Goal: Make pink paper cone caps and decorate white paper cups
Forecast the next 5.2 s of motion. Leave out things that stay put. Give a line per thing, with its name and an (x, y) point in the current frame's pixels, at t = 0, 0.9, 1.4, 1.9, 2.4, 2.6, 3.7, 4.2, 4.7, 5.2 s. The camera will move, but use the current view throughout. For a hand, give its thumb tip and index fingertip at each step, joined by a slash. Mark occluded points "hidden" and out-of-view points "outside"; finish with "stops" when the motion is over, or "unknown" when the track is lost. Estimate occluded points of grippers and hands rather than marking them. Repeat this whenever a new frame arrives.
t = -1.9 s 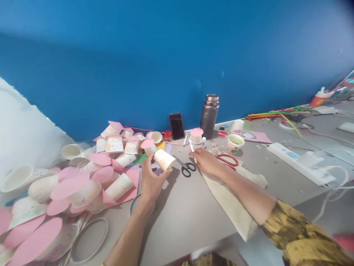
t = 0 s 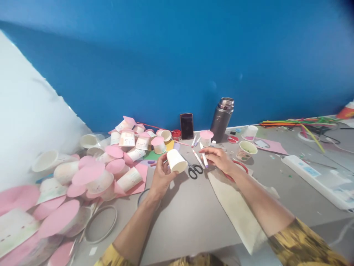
white paper cup: (176, 161) (183, 165) (183, 165) (183, 165) (182, 167) (181, 166) (184, 168) (188, 172) (181, 164) (183, 165)
white marker with purple end: (204, 155) (196, 171) (198, 170) (203, 165) (204, 164) (205, 163) (195, 159) (193, 163) (198, 168) (197, 169)
left hand: (178, 170)/(169, 155) (183, 177)/(179, 157) (186, 176)/(179, 156) (187, 177)/(179, 156) (187, 176)/(177, 159) (187, 175)/(176, 159) (191, 179)/(179, 160) (189, 186)/(187, 160) (184, 176)/(177, 156) (186, 178)/(179, 157)
right hand: (207, 156)/(199, 152) (199, 169)/(198, 170) (201, 166)/(201, 168) (204, 161)/(204, 164) (205, 159)/(204, 163) (204, 161)/(203, 163) (188, 182)/(190, 155) (191, 188)/(188, 159) (200, 167)/(197, 166) (200, 167)/(198, 167)

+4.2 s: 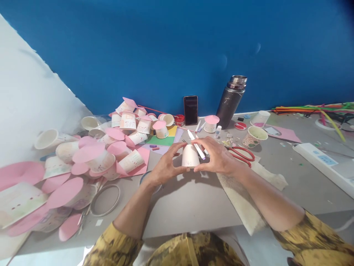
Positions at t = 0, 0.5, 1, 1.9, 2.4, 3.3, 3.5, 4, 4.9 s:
white paper cup: (190, 156) (183, 148) (185, 149) (186, 148) (186, 148) (192, 154) (193, 153) stops
white marker with purple end: (196, 145) (206, 147) (206, 148) (212, 143) (215, 141) (198, 144) (202, 138) (212, 144) (213, 141)
left hand: (190, 169)/(189, 144) (186, 160)/(179, 139) (188, 162)/(181, 140) (186, 161)/(179, 140) (185, 160)/(179, 139) (189, 167)/(188, 141) (189, 165)/(187, 142) (188, 163)/(181, 138) (189, 162)/(180, 138)
right hand: (193, 171)/(191, 143) (204, 150)/(200, 149) (204, 150)/(201, 151) (211, 142)/(208, 145) (214, 138)/(210, 143) (192, 172)/(190, 143) (195, 160)/(195, 136) (208, 145)/(205, 148) (211, 140)/(209, 146)

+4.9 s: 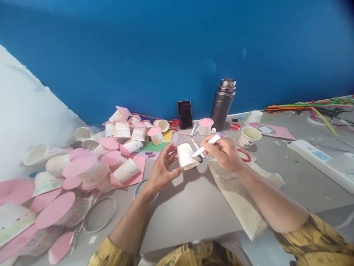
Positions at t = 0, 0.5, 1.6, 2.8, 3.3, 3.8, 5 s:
white paper cup: (187, 156) (186, 156) (195, 166) (181, 159) (182, 160) (182, 162) (182, 165)
white marker with purple end: (207, 146) (213, 135) (196, 148) (203, 153) (202, 156) (202, 155) (198, 160)
left hand: (184, 168)/(175, 144) (183, 166)/(174, 144) (198, 189)/(189, 149) (189, 170)/(176, 144) (189, 171)/(178, 144) (189, 171)/(179, 146) (191, 174)/(180, 144)
right hand: (204, 144)/(203, 150) (211, 133)/(208, 137) (197, 153)/(192, 147) (199, 157)/(196, 157) (198, 159)/(195, 160) (197, 160)/(194, 160) (193, 164)/(190, 166)

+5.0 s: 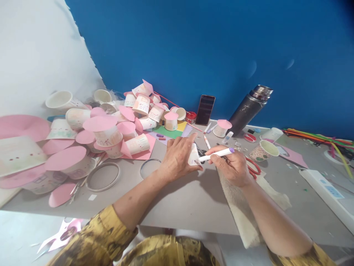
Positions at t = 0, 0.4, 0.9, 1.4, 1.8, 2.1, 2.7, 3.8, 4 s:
white paper cup: (194, 155) (198, 155) (205, 161) (207, 155) (194, 142) (192, 139) (189, 140) (182, 137) (180, 137)
white marker with purple end: (216, 154) (231, 137) (215, 147) (220, 140) (247, 135) (241, 141) (215, 149) (212, 147) (212, 147)
left hand: (199, 167)/(198, 134) (207, 173)/(199, 131) (213, 183)/(207, 138) (201, 166)/(204, 137) (189, 151)/(192, 131) (188, 148)/(186, 129) (187, 149)/(185, 129) (179, 146)/(177, 124) (178, 146)/(175, 126)
right hand: (210, 157)/(205, 158) (227, 137)/(222, 135) (207, 145)/(204, 144) (214, 141)/(213, 136) (250, 134)/(243, 132) (239, 144)/(234, 142) (216, 146)/(213, 141) (173, 99)/(175, 97) unknown

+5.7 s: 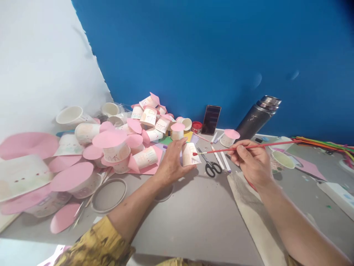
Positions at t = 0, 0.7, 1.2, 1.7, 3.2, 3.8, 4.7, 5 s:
long red paintbrush: (243, 148) (242, 149) (243, 148) (245, 147) (252, 144) (253, 144) (257, 142) (256, 143)
right hand: (237, 146)/(233, 149) (234, 148)/(230, 151) (237, 147)/(233, 149) (241, 145)/(236, 147) (246, 142)/(242, 145) (248, 141)/(243, 145) (254, 138)/(247, 142) (251, 139)/(245, 144)

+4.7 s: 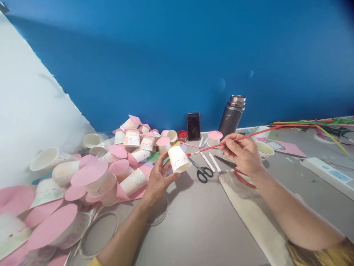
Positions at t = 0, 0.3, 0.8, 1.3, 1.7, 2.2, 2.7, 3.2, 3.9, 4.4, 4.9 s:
white paper cup: (179, 160) (180, 160) (179, 160) (179, 162) (178, 161) (176, 161) (176, 162) (187, 165) (182, 164) stops
long red paintbrush: (231, 141) (231, 142) (233, 141) (233, 141) (234, 140) (234, 141) (242, 140) (208, 167) (225, 161) (238, 141) (232, 144)
left hand: (180, 171)/(170, 150) (180, 172)/(171, 151) (179, 173)/(171, 151) (179, 174)/(172, 151) (177, 174)/(172, 152) (175, 173)/(171, 154) (176, 173)/(175, 154) (186, 184)/(179, 153) (181, 179)/(177, 155) stops
right hand: (226, 139)/(224, 143) (224, 141)/(222, 145) (229, 137)/(226, 142) (228, 139)/(224, 144) (228, 138)/(224, 144) (229, 138)/(225, 143) (227, 137)/(222, 139) (192, 182)/(195, 154) (213, 154)/(206, 149) (229, 141)/(221, 147) (223, 146)/(215, 150)

